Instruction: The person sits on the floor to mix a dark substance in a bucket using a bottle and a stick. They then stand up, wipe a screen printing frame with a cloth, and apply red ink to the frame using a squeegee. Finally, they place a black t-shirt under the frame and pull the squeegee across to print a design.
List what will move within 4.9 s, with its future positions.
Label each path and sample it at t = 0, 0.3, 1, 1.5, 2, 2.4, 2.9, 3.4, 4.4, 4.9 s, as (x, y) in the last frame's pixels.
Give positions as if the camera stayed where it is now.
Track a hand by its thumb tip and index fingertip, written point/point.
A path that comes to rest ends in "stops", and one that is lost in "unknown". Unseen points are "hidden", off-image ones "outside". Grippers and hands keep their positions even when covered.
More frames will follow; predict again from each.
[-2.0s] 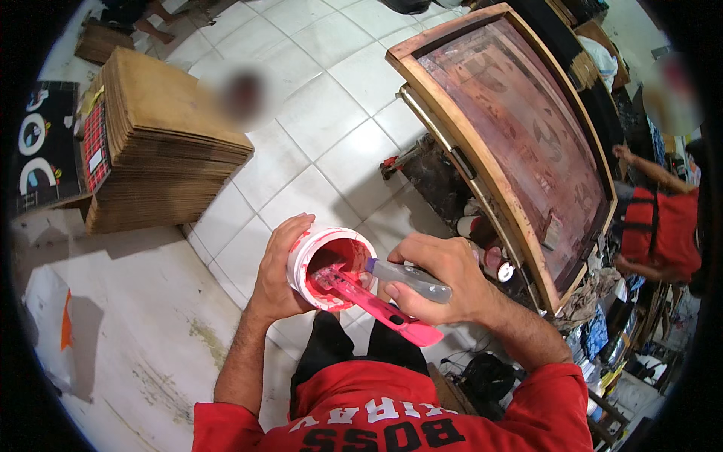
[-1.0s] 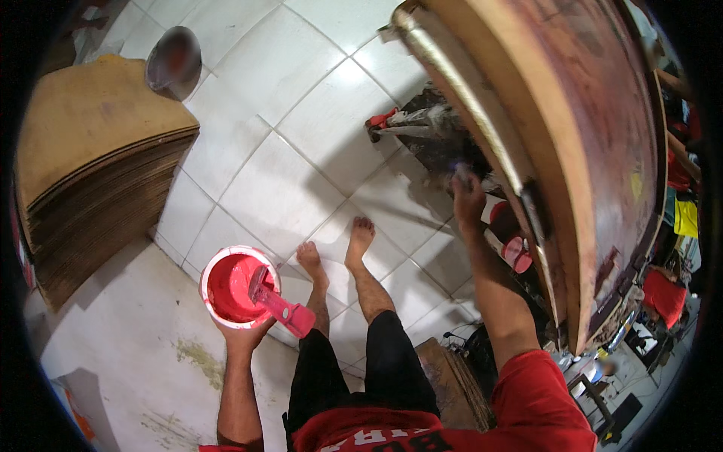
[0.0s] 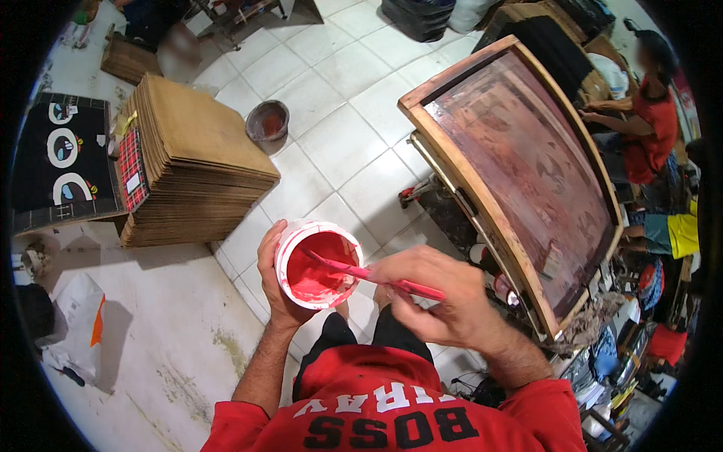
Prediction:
white jar of red ink: (317, 264) (287, 324) (289, 356) (359, 338) (370, 321) (365, 316) (357, 317) (351, 329) (352, 327) (340, 333)
pink spatula: (367, 275) (322, 363) (322, 427) (420, 381) (426, 376) (439, 355) (407, 360) (403, 369) (404, 369) (388, 396)
left hand: (341, 280)/(282, 237) (308, 332)/(242, 294) (312, 372)/(252, 328) (372, 347)/(327, 315) (385, 334)/(339, 293) (377, 327)/(336, 288) (370, 326)/(327, 291) (369, 336)/(320, 309) (370, 334)/(321, 306) (364, 351)/(313, 305)
right hand: (384, 296)/(371, 273) (337, 380)/(318, 369) (361, 431)/(322, 439) (427, 386)/(422, 376) (445, 379)/(434, 379) (438, 359)/(434, 348) (412, 363)/(411, 352) (399, 373)/(394, 366) (402, 376)/(402, 365) (416, 395)/(397, 399)

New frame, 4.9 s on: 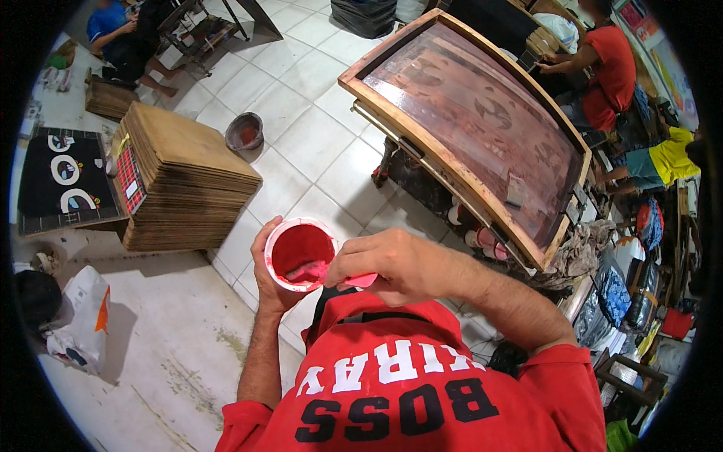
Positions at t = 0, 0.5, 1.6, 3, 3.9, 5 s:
white jar of red ink: (302, 254) (302, 262) (304, 267) (297, 265) (287, 265) (299, 258)
pink spatula: (330, 275) (341, 271) (377, 284) (385, 259) (393, 285) (428, 277)
left hand: (330, 277)/(274, 226) (331, 289)/(281, 225) (331, 274)/(267, 236) (331, 279)/(257, 240) (305, 252)/(236, 249) (328, 249)/(251, 238)
right hand: (361, 280)/(336, 273) (379, 288)/(347, 278) (397, 284)/(383, 274) (421, 237)/(405, 238) (428, 277)/(416, 269) (479, 279)/(467, 265)

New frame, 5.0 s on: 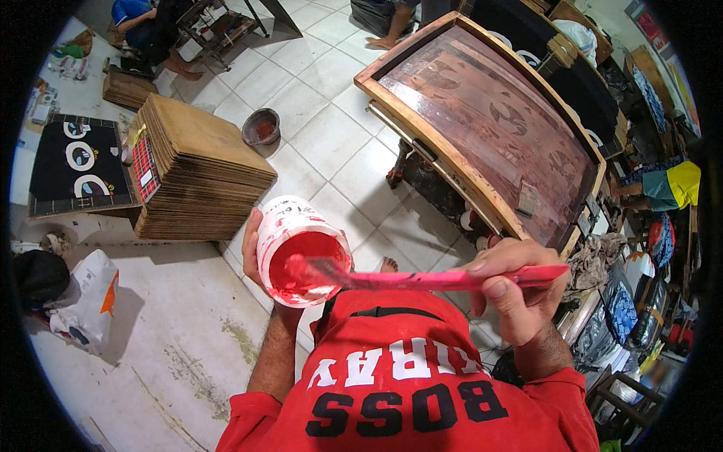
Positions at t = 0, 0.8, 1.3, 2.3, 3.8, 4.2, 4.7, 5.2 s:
white jar of red ink: (303, 253) (331, 256) (348, 249) (356, 242) (333, 153) (376, 133) (429, 110) (456, 101)
pink spatula: (424, 280) (369, 262) (372, 258) (381, 257) (363, 140) (415, 126) (480, 102) (508, 96)
left hand: (333, 246)/(256, 231) (355, 269)/(295, 229) (363, 266)/(318, 223) (368, 266)/(329, 215) (339, 184)/(323, 114) (376, 162)/(370, 93) (428, 139)/(420, 76) (455, 126)/(450, 66)
right hand: (475, 285)/(463, 271) (378, 273)/(361, 256) (384, 263)/(373, 245) (385, 259)/(382, 247) (363, 147)/(363, 135) (406, 135)/(408, 120) (480, 104)/(478, 98) (507, 106)/(506, 91)

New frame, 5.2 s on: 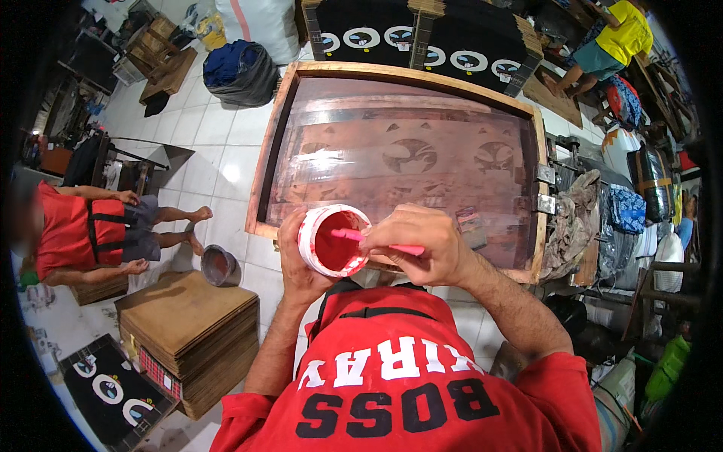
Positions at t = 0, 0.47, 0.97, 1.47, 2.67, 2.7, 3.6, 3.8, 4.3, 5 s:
white jar of red ink: (334, 241) (288, 238) (205, 221) (193, 193) (259, 204) (259, 204) (259, 203) (260, 203) (266, 210) (267, 180)
pink spatula: (375, 241) (321, 219) (226, 215) (215, 188) (264, 209) (261, 210) (272, 196) (268, 202) (279, 205) (295, 168)
left hand: (351, 258)/(302, 214) (313, 254)/(260, 220) (227, 232)/(183, 201) (213, 208)/(176, 173) (275, 226)/(227, 179) (277, 226)/(230, 178) (278, 224)/(233, 170) (279, 226)/(234, 173) (285, 232)/(240, 178) (285, 204)/(238, 148)
right hand: (380, 253)/(368, 242) (360, 213)/(355, 179) (298, 188)/(298, 164) (274, 201)/(279, 176) (264, 208)/(259, 194) (265, 208)/(260, 194) (278, 208)/(265, 193) (275, 214)/(268, 196) (283, 217)/(277, 204) (301, 172)/(298, 165)

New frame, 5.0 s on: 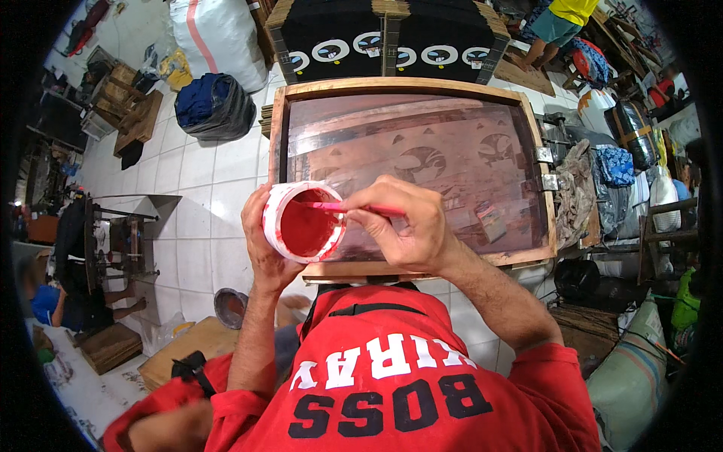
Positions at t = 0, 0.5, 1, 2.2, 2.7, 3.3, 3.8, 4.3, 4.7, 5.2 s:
white jar of red ink: (304, 221) (300, 205) (283, 218) (241, 246) (251, 244) (284, 248) (292, 264) (260, 237) (246, 214) (291, 215)
pink spatula: (352, 208) (365, 196) (368, 201) (334, 234) (332, 238) (323, 239) (337, 256) (359, 230) (319, 241) (350, 259)
left hand: (326, 242)/(266, 193) (323, 225)/(265, 185) (308, 233)/(249, 206) (264, 256)/(211, 243) (276, 255)/(225, 239) (302, 265)/(256, 233) (310, 279)/(262, 247) (278, 252)/(235, 223) (255, 233)/(225, 195) (279, 235)/(281, 185)
right hand: (361, 211)/(355, 204) (397, 180)/(388, 182) (422, 179)/(412, 181) (348, 239)/(344, 233) (347, 246)/(343, 241) (337, 235)/(334, 229) (351, 244)/(346, 247) (402, 232)/(396, 230) (332, 257)/(330, 250) (378, 283)/(378, 277)

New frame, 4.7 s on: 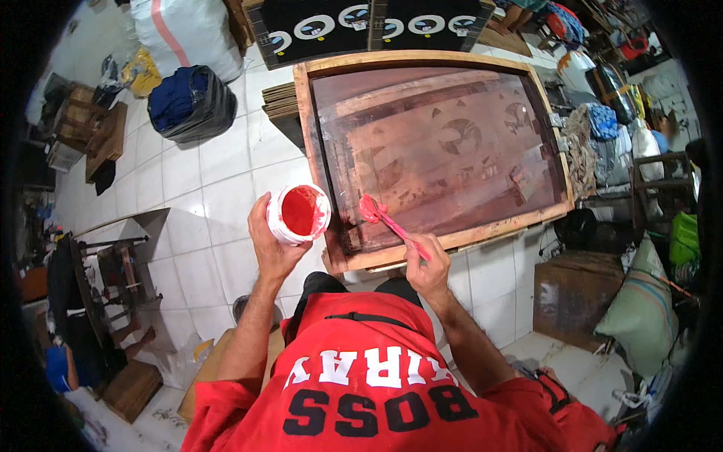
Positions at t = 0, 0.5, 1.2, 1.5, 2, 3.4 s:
white jar of red ink: (298, 214) (352, 204) (501, 276) (459, 252) (407, 199) hidden
pink spatula: (394, 227) (442, 239) (508, 299) (463, 252) (395, 197) hidden
small wooden squeegee: (521, 183) (521, 183) (521, 183) (521, 183) hidden (475, 297)
left hand: (310, 233)/(269, 196) (338, 229)/(340, 173) (477, 259)/(503, 233) (473, 237)/(498, 218) (469, 241)/(486, 220) (288, 111)/(278, 108)
right hand: (411, 241)/(409, 234) (476, 256)/(471, 252) (488, 280)/(507, 267) (448, 260)/(470, 255) (403, 209)/(416, 203) (469, 299)/(480, 303)

